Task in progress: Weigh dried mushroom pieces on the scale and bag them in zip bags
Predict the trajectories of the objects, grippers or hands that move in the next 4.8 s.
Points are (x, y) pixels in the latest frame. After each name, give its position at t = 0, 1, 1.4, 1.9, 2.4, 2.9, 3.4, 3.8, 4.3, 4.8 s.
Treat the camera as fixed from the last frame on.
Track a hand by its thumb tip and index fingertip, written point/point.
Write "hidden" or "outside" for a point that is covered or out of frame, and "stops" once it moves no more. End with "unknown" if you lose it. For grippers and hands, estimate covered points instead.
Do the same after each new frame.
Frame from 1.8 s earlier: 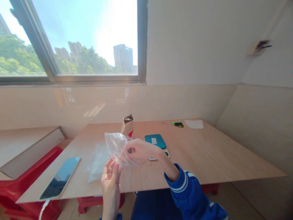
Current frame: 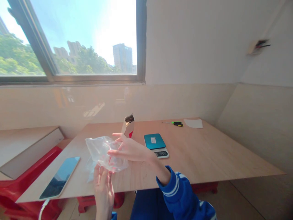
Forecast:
clear zip bag with red seal: (107, 155) (125, 156) (113, 154) (107, 155) (105, 157) stops
left hand: (107, 165)/(100, 160) (113, 168)/(112, 159) (101, 167)/(100, 159) (109, 160)/(111, 154) (128, 165)/(131, 165) (129, 166)/(132, 165) (129, 166)/(132, 166) stops

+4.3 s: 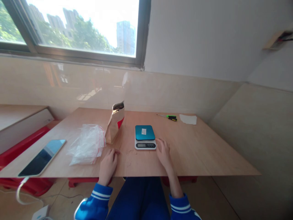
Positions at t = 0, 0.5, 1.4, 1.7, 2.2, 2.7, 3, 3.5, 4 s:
brown kraft paper pouch: (115, 124) (115, 124) (115, 124) (115, 124) (115, 124) (115, 124) (115, 124) (118, 122) (121, 121)
brown dark-edged mushroom piece: hidden hidden hidden hidden hidden (125, 92) (143, 126) (143, 128) (143, 128)
left hand: (116, 153)/(119, 154) (116, 154)/(120, 155) (116, 154)/(119, 155) (116, 154)/(119, 155) (116, 154)/(119, 155) (116, 154)/(119, 155) (116, 154)/(119, 155) (120, 135)/(113, 124) (117, 129)/(116, 119)
right hand: (158, 143)/(154, 139) (112, 109)/(117, 112) (116, 113)/(116, 115) (117, 108)/(119, 113) (121, 114)/(118, 116) (128, 94)/(125, 91) (144, 125)/(141, 124) (132, 113)/(127, 115) (131, 116)/(125, 119)

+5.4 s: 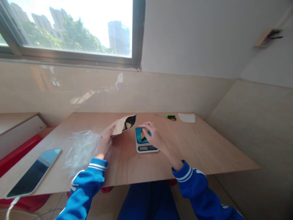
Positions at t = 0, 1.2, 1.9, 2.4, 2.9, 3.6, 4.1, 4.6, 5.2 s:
brown dark-edged mushroom piece: hidden (145, 132) (175, 120) (175, 120) (174, 123) (175, 144) stops
tan dried mushroom slice: (143, 134) (145, 133) (166, 133) stops
left hand: (112, 137)/(115, 125) (110, 133)/(111, 123) (109, 131)/(110, 123) (109, 133)/(110, 124) (108, 134)/(110, 125) (109, 135)/(111, 126) (108, 135)/(111, 126) stops
right hand: (143, 129)/(138, 128) (141, 134)/(139, 127) (170, 136)/(166, 132) (175, 125)/(174, 120) (174, 124)/(175, 125) (156, 148)/(151, 149) (169, 145)/(165, 140) (173, 147)/(174, 143) (173, 146)/(175, 143)

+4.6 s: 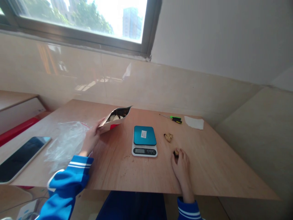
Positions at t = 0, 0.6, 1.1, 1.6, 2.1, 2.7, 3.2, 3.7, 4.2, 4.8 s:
brown kraft paper pouch: (113, 120) (113, 121) (116, 123) (116, 123) (117, 123) (113, 124) (117, 124) (118, 126) (116, 126) (116, 125)
brown dark-edged mushroom piece: (176, 153) (176, 154) (144, 135) (140, 135) stops
tan dried mushroom slice: (168, 137) (168, 137) (168, 137) (167, 136) (149, 133) stops
pale cream mushroom slice: hidden hidden hidden hidden hidden (124, 125) (150, 137) (145, 137) (144, 140) (144, 140)
left hand: (102, 127)/(104, 119) (101, 129)/(104, 119) (102, 130)/(106, 121) (102, 131)/(106, 122) (102, 131)/(107, 122) stops
right hand: (173, 154)/(175, 150) (174, 154)/(176, 149) (142, 138)/(142, 133) (165, 134)/(166, 132) (148, 124)/(144, 122) (122, 126)/(124, 127) (151, 136)/(152, 135) (149, 137)/(147, 131) (133, 122)/(128, 123) (128, 122)/(130, 120)

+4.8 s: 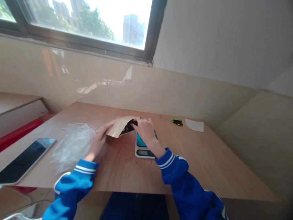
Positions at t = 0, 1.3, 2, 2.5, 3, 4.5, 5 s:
clear zip bag with red seal: (76, 144) (76, 144) (76, 144) (76, 144) (80, 143) (122, 154) (125, 153)
pale cream mushroom slice: (147, 141) (147, 141) (147, 141) (147, 141) (147, 141) (147, 141) (154, 138)
dark curved mushroom piece: (133, 123) (141, 143) stops
left hand: (108, 133)/(113, 125) (106, 133)/(112, 124) (106, 133)/(112, 124) (109, 135)/(117, 127) (97, 138)/(98, 131) (120, 159)/(120, 148) (121, 159)/(117, 150)
right hand: (132, 124)/(134, 122) (146, 143)/(142, 136) (165, 145)/(162, 139) (175, 156)/(171, 153) (175, 157)/(171, 154) (142, 142)/(146, 133) (153, 141)/(152, 135)

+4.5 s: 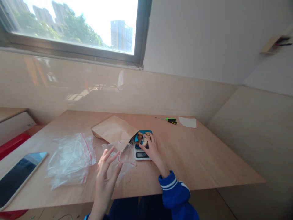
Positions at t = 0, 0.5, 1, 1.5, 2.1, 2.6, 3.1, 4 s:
clear zip bag with red seal: (121, 159) (124, 158) (128, 158) (130, 159) (127, 162) (125, 164) (127, 160) (143, 174)
brown dark-edged mushroom piece: (140, 137) (140, 137) (140, 137) (140, 137) (140, 137) (146, 135) (131, 153) (148, 181)
tan dried mushroom slice: (147, 136) (152, 135) (147, 130) (132, 148) (127, 165) (125, 167) (127, 167) (134, 180)
pale cream mushroom slice: (145, 142) (151, 139) (153, 134) (142, 141) (126, 157) (123, 159) (126, 158) (143, 175)
dark curved mushroom piece: (137, 144) (137, 144) (137, 144) hidden hidden (145, 138) (131, 151) (141, 171)
left hand: (120, 164)/(118, 153) (121, 164)/(116, 155) (126, 163)/(122, 152) (127, 160)/(123, 150) (122, 162)/(120, 155) (120, 163)/(117, 155) (120, 162)/(117, 149) (131, 168)/(129, 157)
right hand: (140, 145)/(143, 135) (150, 142)/(149, 136) (149, 137)/(151, 130) (140, 143)/(136, 133) (136, 141)/(139, 131) (140, 139)/(143, 129) (149, 146)/(144, 138) (160, 164)/(156, 155)

